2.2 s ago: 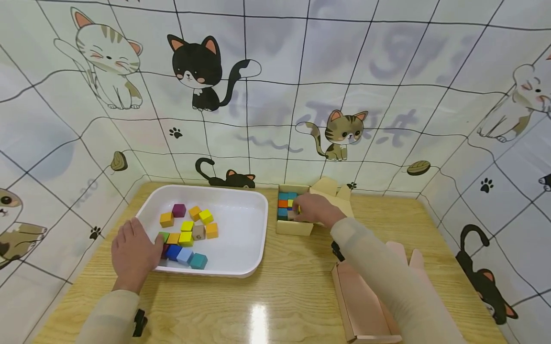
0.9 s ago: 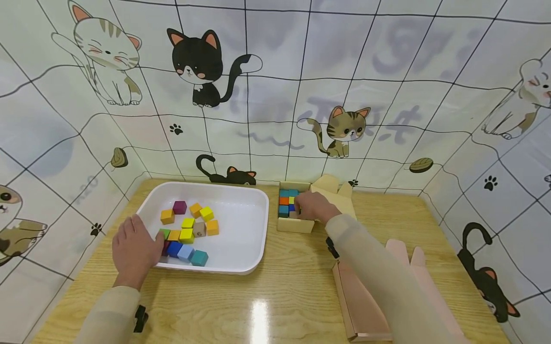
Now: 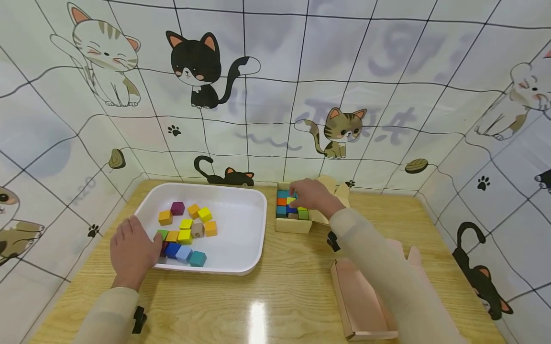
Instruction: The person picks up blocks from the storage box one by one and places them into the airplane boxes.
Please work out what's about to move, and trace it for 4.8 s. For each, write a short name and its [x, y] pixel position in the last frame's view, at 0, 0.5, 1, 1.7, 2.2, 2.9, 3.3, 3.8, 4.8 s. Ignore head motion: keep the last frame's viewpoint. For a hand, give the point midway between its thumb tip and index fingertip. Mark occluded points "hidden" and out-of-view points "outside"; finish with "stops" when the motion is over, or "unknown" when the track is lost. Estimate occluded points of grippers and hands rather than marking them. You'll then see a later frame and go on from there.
teal block: [197, 259] [197, 259] [197, 259] [199, 260] [205, 258] [208, 256] [221, 235] [253, 208] [283, 207]
right hand: [293, 203] [246, 220] [210, 255] [201, 265] [206, 264] [215, 257] [228, 237] [258, 209] [288, 208]

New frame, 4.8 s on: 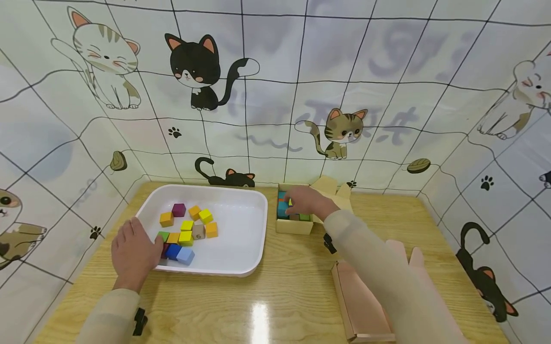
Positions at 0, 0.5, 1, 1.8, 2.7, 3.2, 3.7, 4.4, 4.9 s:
teal block: [283, 208] [282, 212] [283, 213] [282, 216] [368, 217] stops
yellow cardboard box: [295, 210] [295, 210] [295, 210] [295, 210] [295, 210] [296, 210] [317, 211] [344, 212] [347, 212]
right hand: [288, 210] [288, 215] [289, 217] [291, 219] [277, 208] [278, 210] [300, 212] [328, 213] [334, 218]

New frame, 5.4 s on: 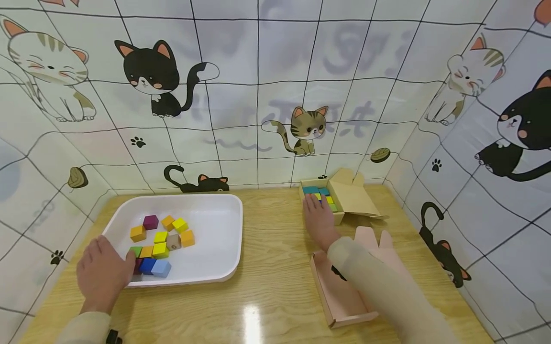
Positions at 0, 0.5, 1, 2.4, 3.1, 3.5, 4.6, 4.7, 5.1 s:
yellow cardboard box: [321, 204] [331, 199] [344, 198] stops
pink cardboard box: [344, 288] [344, 288] [344, 288] [342, 286] [298, 263] [299, 262] [274, 249] stops
right hand: [309, 209] [321, 204] [334, 203] [323, 254] [300, 227] [317, 255] [291, 246] [290, 245] unknown

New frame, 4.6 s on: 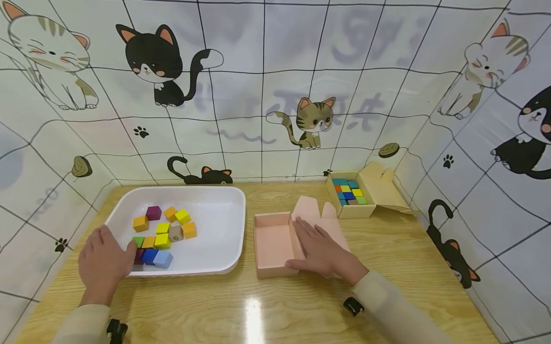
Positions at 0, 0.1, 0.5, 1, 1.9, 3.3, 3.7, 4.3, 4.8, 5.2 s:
orange block: [189, 229] [189, 229] [189, 229] [189, 229] [192, 229] [245, 201] [262, 212] [262, 220] stops

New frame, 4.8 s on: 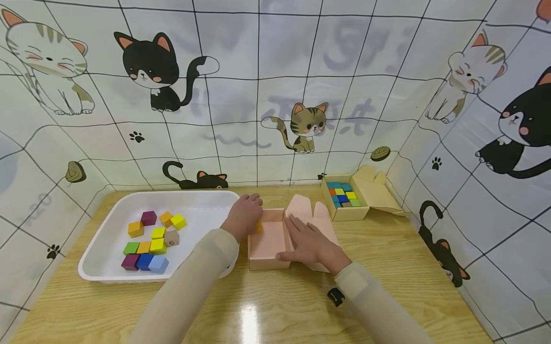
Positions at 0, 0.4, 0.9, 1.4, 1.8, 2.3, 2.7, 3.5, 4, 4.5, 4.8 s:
yellow block: [178, 222] [178, 222] [178, 222] [178, 222] [178, 222] [181, 219] [192, 207] [252, 201] [266, 214] [267, 219] [266, 220]
left hand: [258, 220] [258, 220] [232, 207] [188, 205] [184, 213] [178, 220] [193, 210] [254, 204] [269, 215] stops

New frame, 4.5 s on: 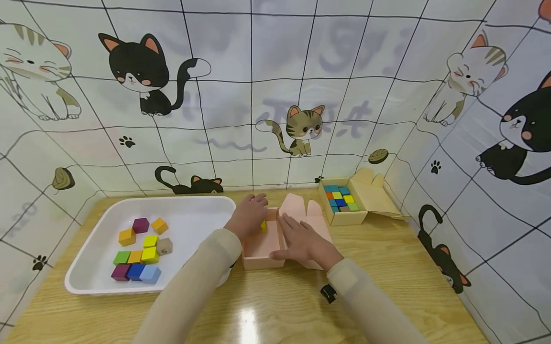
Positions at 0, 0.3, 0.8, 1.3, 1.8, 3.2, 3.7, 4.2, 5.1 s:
orange block: [159, 226] [159, 226] [159, 226] [159, 226] [159, 226] [179, 208] [226, 203] [242, 204] [259, 208]
left hand: [267, 219] [266, 220] [260, 221] [216, 202] [170, 213] [181, 212] [225, 204] [242, 206] [261, 211]

